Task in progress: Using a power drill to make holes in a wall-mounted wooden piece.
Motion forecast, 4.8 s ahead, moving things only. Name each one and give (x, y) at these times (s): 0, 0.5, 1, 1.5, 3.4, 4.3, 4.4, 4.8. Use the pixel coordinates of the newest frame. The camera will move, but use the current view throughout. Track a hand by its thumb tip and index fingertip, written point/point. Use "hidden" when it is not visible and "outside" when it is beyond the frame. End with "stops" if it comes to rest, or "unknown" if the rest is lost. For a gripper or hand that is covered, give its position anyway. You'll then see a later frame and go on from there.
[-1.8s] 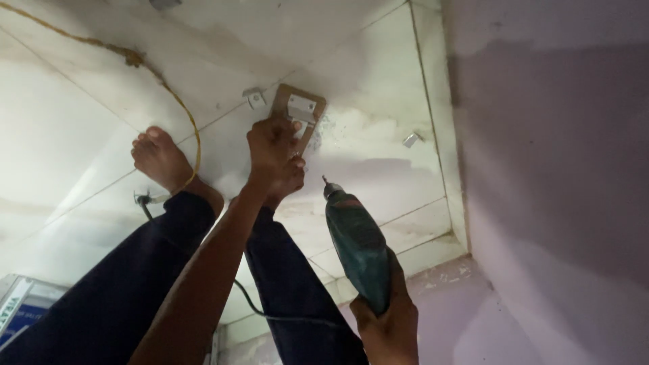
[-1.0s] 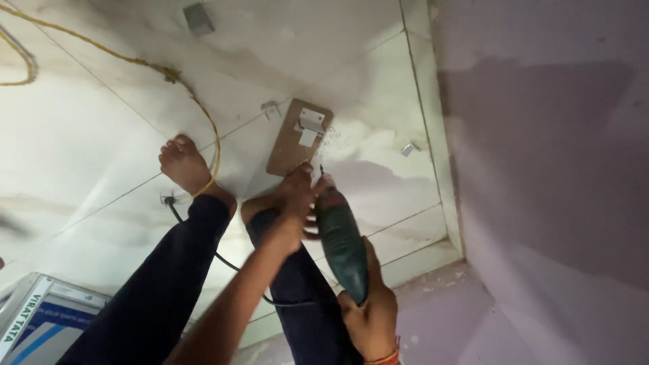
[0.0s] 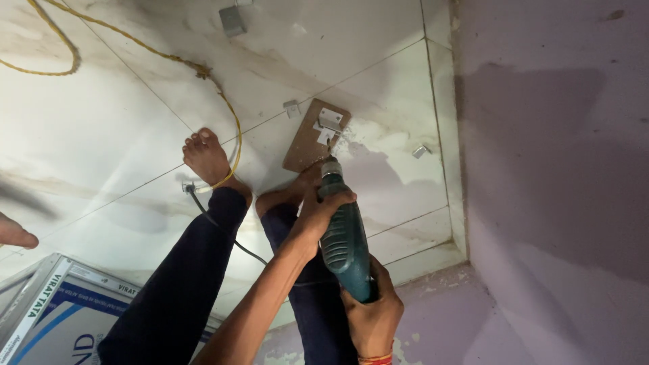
green corded power drill: (344, 235) (346, 232) (345, 231) (342, 227) (328, 194) (336, 248) (336, 252) (297, 240)
left hand: (351, 196)/(336, 189) (354, 193)/(345, 188) (353, 190)/(337, 184) (352, 194)/(343, 192) outside outside (36, 184)/(37, 181) (311, 214)/(292, 208)
right hand: (345, 285)/(369, 255) (348, 284)/(372, 253) (349, 284)/(372, 251) (327, 266)/(365, 235) unknown

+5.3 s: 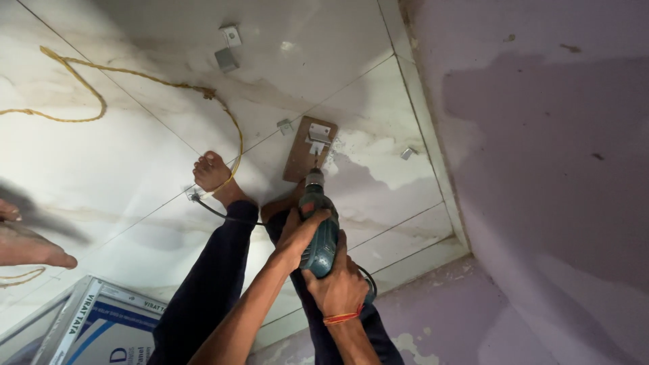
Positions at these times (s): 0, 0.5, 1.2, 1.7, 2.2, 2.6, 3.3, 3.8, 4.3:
left hand: (327, 212)/(314, 213) (329, 207)/(309, 211) (330, 204)/(317, 208) (326, 204)/(317, 208) (324, 204)/(318, 209) (324, 203)/(319, 207) (325, 201)/(323, 204) (326, 200)/(325, 202) (328, 200)/(328, 203)
right hand: (304, 271)/(346, 232) (308, 266)/(345, 226) (311, 266)/(347, 225) (312, 264)/(344, 223) (311, 265)/(344, 225) (312, 264)/(343, 224) (313, 263)/(343, 222) (314, 263)/(343, 222) (321, 267)/(347, 223)

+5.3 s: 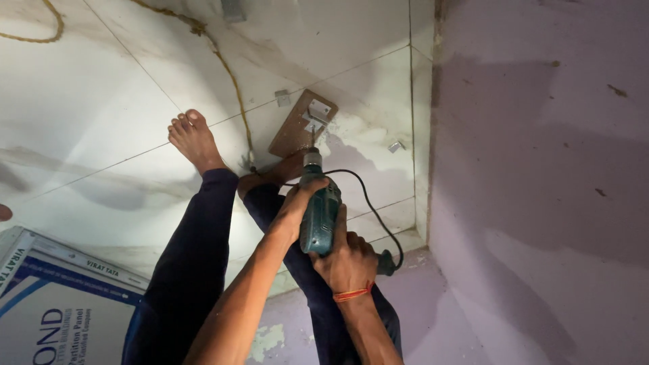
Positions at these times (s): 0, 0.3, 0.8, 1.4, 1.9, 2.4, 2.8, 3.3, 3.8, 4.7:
green corded power drill: (319, 210) (321, 209) (324, 196) (326, 199) (331, 199) (338, 194) (335, 196) (336, 195) (336, 193) (340, 188)
left hand: (324, 179)/(328, 186) (324, 178)/(328, 187) (327, 171)/(330, 173) (328, 174)/(331, 180) (325, 171)/(339, 185) (319, 165)/(343, 174) (320, 166)/(339, 177) (322, 166)/(339, 174) (324, 165)/(338, 170) (327, 161)/(332, 167)
right hand: (313, 251)/(345, 205) (317, 248)/(345, 204) (315, 236)/(347, 196) (321, 239)/(347, 193) (337, 241)/(344, 188) (355, 224)/(342, 176) (333, 212)/(356, 201) (333, 201)/(363, 212) (324, 194)/(350, 219) (336, 234)/(367, 203)

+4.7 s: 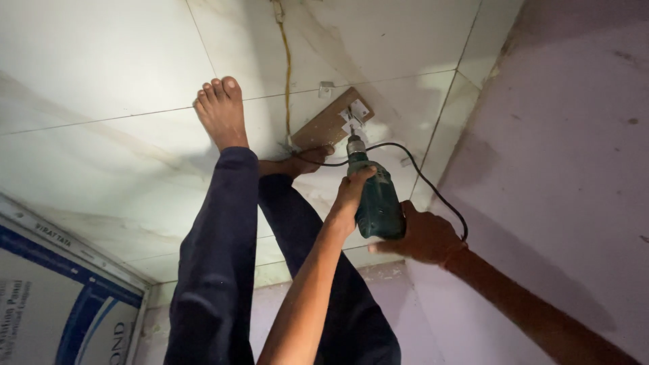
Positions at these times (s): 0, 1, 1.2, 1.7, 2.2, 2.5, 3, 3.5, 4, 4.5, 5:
green corded power drill: (377, 199) (378, 199) (378, 198) (378, 199) (378, 199) (378, 199) (378, 196) (384, 196) (390, 190) stops
left hand: (371, 169)/(363, 174) (369, 167)/(363, 174) (368, 167)/(364, 175) (369, 168)/(368, 175) (369, 169)/(365, 175) (369, 168)/(369, 174) (371, 167)/(368, 172) (375, 162)/(369, 171) (383, 160)/(371, 162) (400, 162)/(359, 168) (397, 159)/(357, 169)
right hand: (373, 245)/(401, 219) (390, 248)/(408, 223) (390, 249)/(408, 222) (391, 249)/(407, 221) (392, 249)/(409, 223) (393, 248)/(409, 222) (392, 251)/(407, 219) (398, 247)/(413, 215) (409, 239)/(419, 222) (396, 241)/(399, 242) (396, 241)/(400, 242)

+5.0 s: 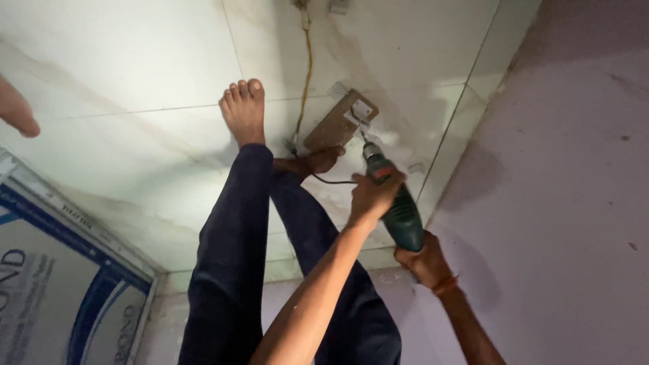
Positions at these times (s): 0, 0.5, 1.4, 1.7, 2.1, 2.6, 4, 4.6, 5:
green corded power drill: (396, 203) (394, 201) (394, 204) (395, 203) (396, 205) (396, 205) (373, 223) (381, 231) (386, 230)
small metal angle bracket: (362, 131) (362, 131) (362, 131) (362, 131) (362, 131) (362, 131) (381, 133) hidden hidden
left hand: (403, 173)/(365, 178) (396, 174)/(361, 181) (395, 176)/(363, 185) (396, 176)/(365, 185) (396, 177)/(366, 186) (395, 178)/(369, 186) (367, 133)/(368, 128) (406, 210)/(392, 214) (408, 210)/(397, 212)
right hand: (394, 251)/(398, 252) (396, 247)/(406, 245) (400, 253)/(410, 250) (401, 254)/(410, 250) (402, 253)/(411, 249) (402, 252)/(412, 245) (359, 257)/(373, 257) (370, 265)/(398, 247) (379, 259)/(410, 244)

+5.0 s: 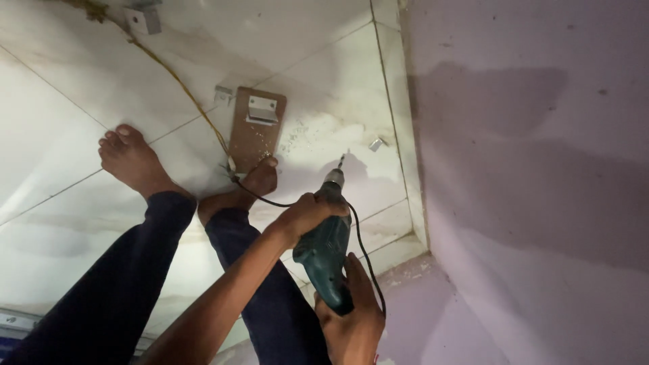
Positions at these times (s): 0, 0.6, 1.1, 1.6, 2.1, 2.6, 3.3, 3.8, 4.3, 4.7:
green corded power drill: (324, 248) (348, 238) (357, 240) (318, 236) (323, 237) (315, 236) (300, 237) (294, 231) stops
small metal angle bracket: (376, 144) (376, 144) (355, 121) (261, 130) (259, 126) (256, 127) (261, 123) stops
left hand: (344, 212)/(341, 216) (361, 177)/(350, 171) (359, 139)/(357, 125) (261, 142)/(256, 126) (258, 130)/(244, 111) (255, 124)/(247, 116) (282, 169)/(270, 168) (283, 166)/(291, 182) stops
right hand: (322, 292)/(353, 256) (341, 282)/(369, 248) (355, 279)/(375, 251) (320, 280)/(335, 248) (323, 279)/(341, 247) (317, 280)/(332, 243) (312, 296)/(324, 238) (306, 287)/(320, 249) (309, 286)/(324, 245) (279, 279)/(327, 223)

